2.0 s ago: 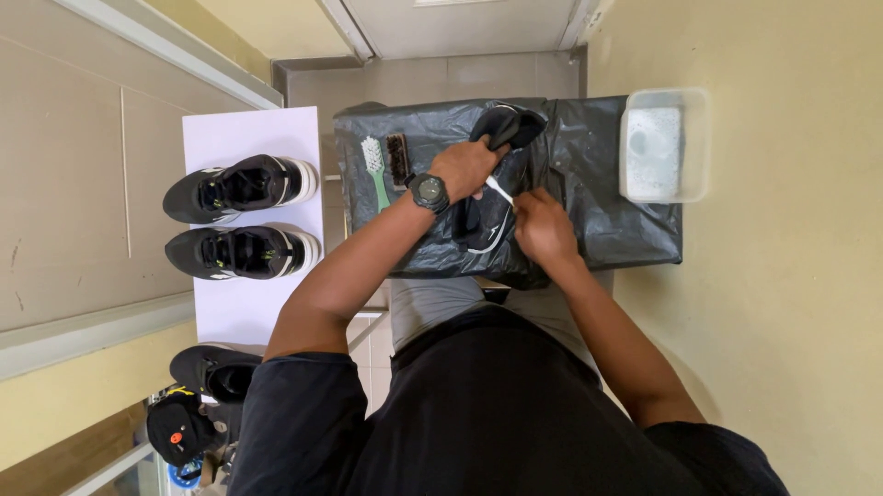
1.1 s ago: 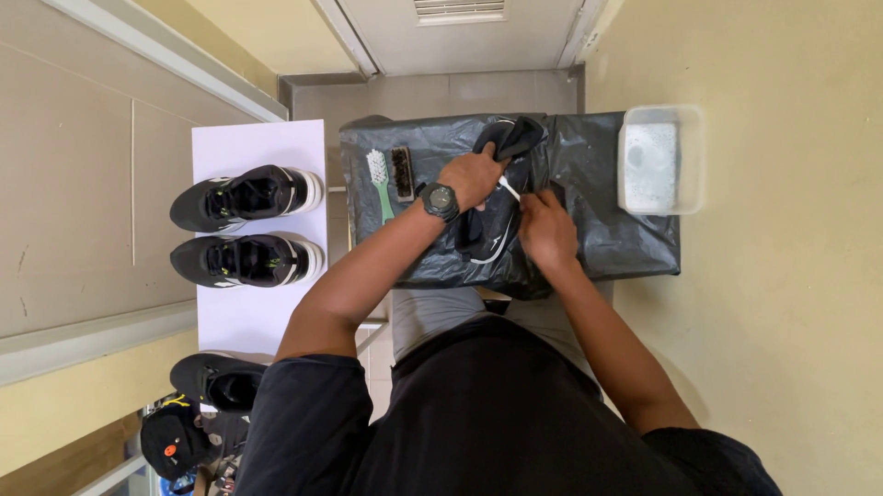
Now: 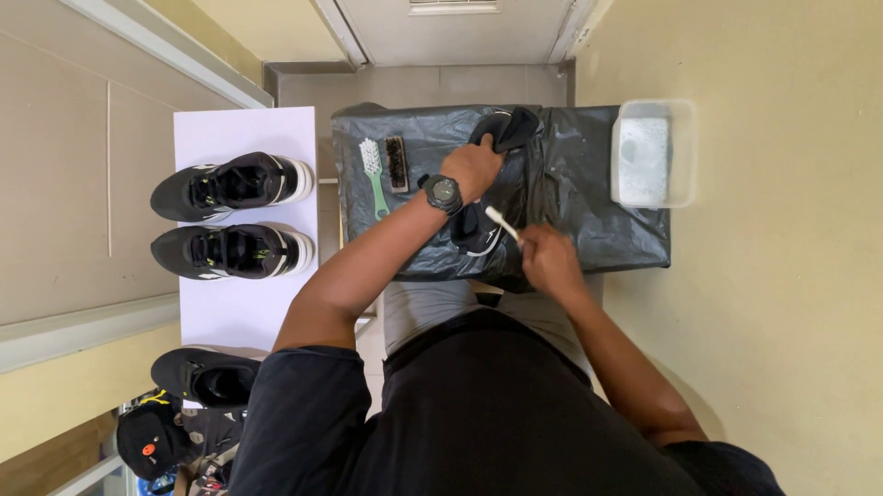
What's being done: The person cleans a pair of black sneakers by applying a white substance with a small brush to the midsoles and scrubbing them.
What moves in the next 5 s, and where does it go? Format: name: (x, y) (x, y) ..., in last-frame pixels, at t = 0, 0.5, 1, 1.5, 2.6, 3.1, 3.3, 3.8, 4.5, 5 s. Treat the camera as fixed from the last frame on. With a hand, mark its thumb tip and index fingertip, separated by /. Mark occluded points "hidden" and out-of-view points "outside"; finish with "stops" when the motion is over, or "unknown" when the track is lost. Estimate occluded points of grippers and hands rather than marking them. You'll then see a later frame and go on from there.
white and yellow toothbrush: (516, 234) (527, 239) (512, 248) (529, 202) (523, 192) (513, 226) (506, 244) (526, 181) (507, 239) (523, 183)
right hand: (527, 242)/(521, 242) (533, 246)/(533, 246) (519, 254)/(517, 256) (540, 208)/(534, 210) (535, 201)/(526, 203) (521, 234)/(514, 234) (520, 249)/(508, 250) (536, 191)/(532, 186) (516, 245)/(512, 246) (535, 196)/(529, 180)

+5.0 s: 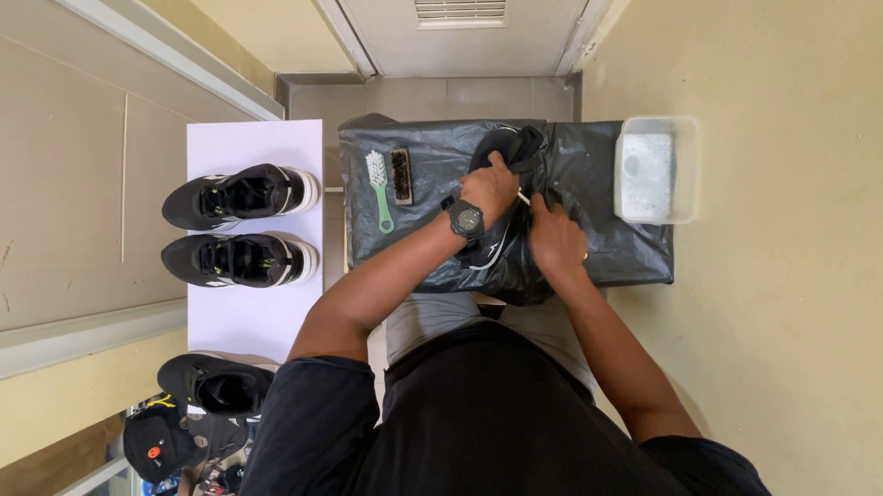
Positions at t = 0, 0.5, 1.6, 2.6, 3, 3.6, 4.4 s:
white and yellow toothbrush: (530, 204) (513, 264) (527, 233) (525, 241) (545, 179) (524, 238) (540, 186)
left hand: (512, 170)/(497, 151) (509, 159)/(488, 149) (515, 166)/(497, 148) (515, 168)/(499, 149) (519, 162)/(503, 144) (520, 165)/(500, 147) (508, 150)/(495, 148)
right hand: (542, 218)/(536, 201) (521, 268)/(518, 269) (536, 241)/(530, 242) (533, 243)/(526, 244) (548, 181)/(548, 181) (528, 238)/(525, 242) (541, 184)/(545, 194)

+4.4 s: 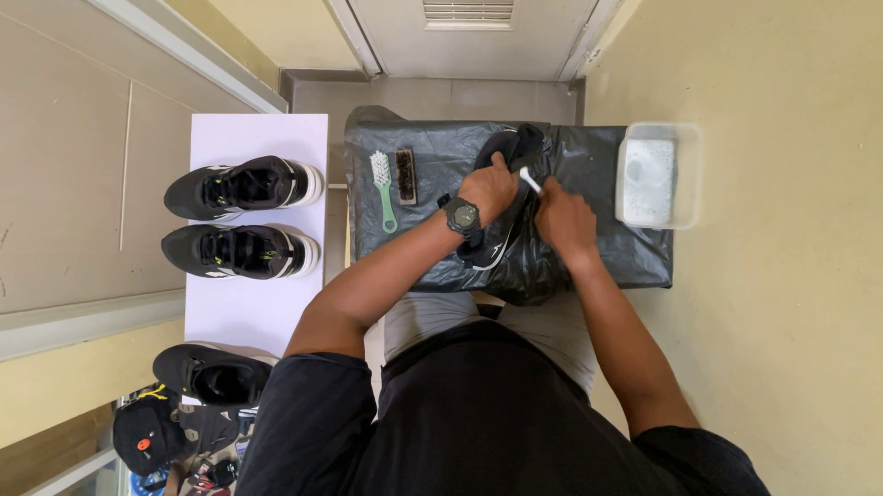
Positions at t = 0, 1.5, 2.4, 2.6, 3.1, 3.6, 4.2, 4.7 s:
white and yellow toothbrush: (542, 194) (528, 236) (526, 240) (530, 231) (544, 189) (525, 237) (547, 190) (540, 211)
right hand: (544, 193)/(547, 203) (534, 247)/(535, 252) (531, 242)/(528, 251) (538, 235)/(538, 242) (546, 192)/(550, 198) (530, 242)/(528, 247) (549, 191)/(554, 203) (544, 215)/(544, 218)

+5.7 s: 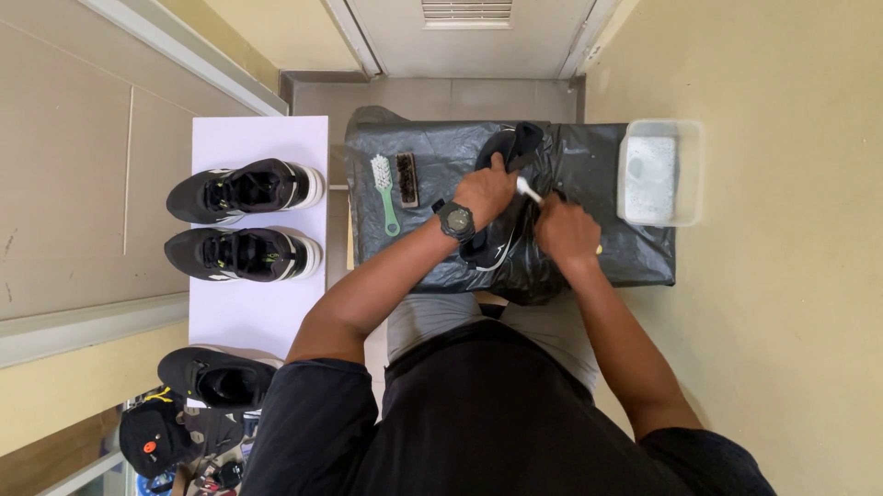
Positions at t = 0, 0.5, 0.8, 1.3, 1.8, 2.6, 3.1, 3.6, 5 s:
black sneaker with strap and white sole: (502, 197) (502, 196) (501, 198) (501, 197) (502, 203) (496, 211) (495, 213) (487, 210) (494, 214)
white and yellow toothbrush: (542, 203) (545, 185) (530, 237) (551, 175) (657, 203) (651, 192) (643, 203) (667, 221) (596, 245)
left hand: (523, 171)/(504, 151) (520, 166)/(502, 155) (521, 167)/(502, 156) (524, 173)/(503, 149) (499, 248)/(503, 217) (468, 257)/(458, 256) (449, 245)/(441, 245) (424, 232)/(432, 224) (449, 237)/(440, 212)
right hand: (542, 207)/(550, 214) (544, 190)/(549, 196) (535, 238)/(533, 249) (536, 163)/(542, 165) (657, 229)/(671, 210) (661, 216)/(656, 210) (657, 212)/(652, 205) (663, 246)/(672, 226) (597, 263)/(604, 246)

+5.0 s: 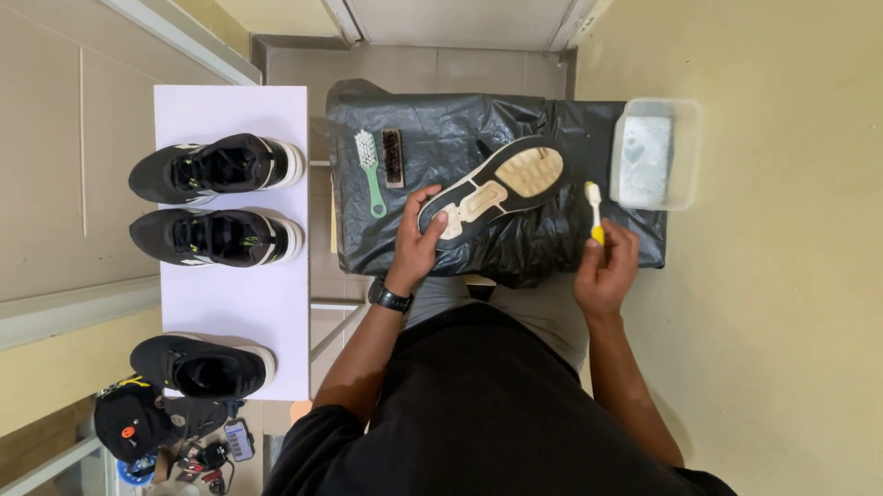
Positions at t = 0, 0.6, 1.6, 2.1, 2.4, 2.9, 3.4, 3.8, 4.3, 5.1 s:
white and yellow toothbrush: (596, 220) (645, 178) (645, 170) (666, 169) (651, 204) (631, 194) (555, 185) (555, 192) (497, 210) (514, 195)
left hand: (443, 212)/(434, 185) (473, 245)/(437, 182) (470, 177)/(483, 150) (471, 173)/(486, 148) (472, 175)/(486, 146) (486, 171)/(495, 140) (480, 223)/(460, 158) (485, 238)/(455, 177) (472, 241)/(462, 176) (474, 232)/(455, 177)
right hand: (597, 239)/(604, 222) (654, 196)/(653, 187) (653, 187)/(652, 180) (673, 195)/(673, 176) (651, 227)/(657, 214) (623, 216)/(633, 204) (553, 204)/(558, 190) (553, 208)/(556, 196) (501, 230)/(497, 217) (516, 211)/(513, 200)

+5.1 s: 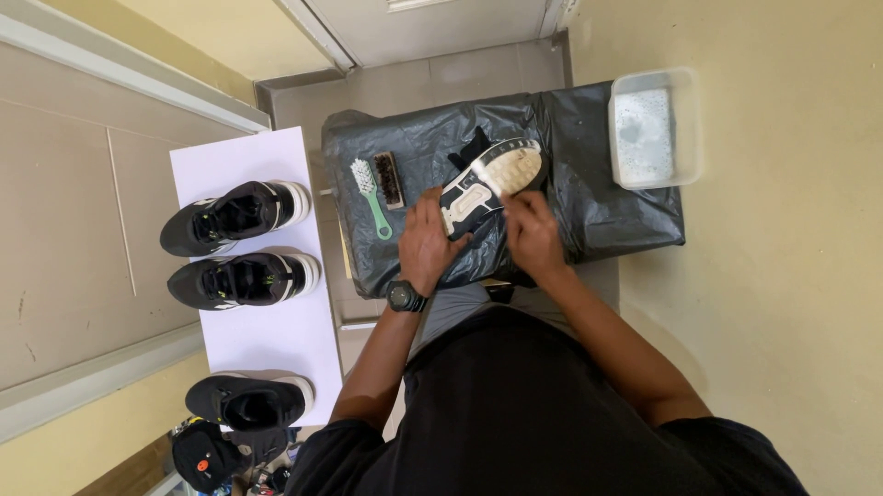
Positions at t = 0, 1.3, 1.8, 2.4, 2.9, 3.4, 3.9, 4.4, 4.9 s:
white and yellow toothbrush: (501, 194) (498, 197) (550, 179) (493, 200) (555, 182) (488, 213) (552, 183) (518, 212) (538, 208)
right hand: (506, 210)/(501, 199) (513, 218)/(500, 199) (551, 205)/(554, 182) (510, 224)/(496, 203) (556, 207)/(558, 184) (504, 238)/(491, 221) (554, 209)/(555, 186) (528, 236)/(520, 215) (549, 233)/(540, 215)

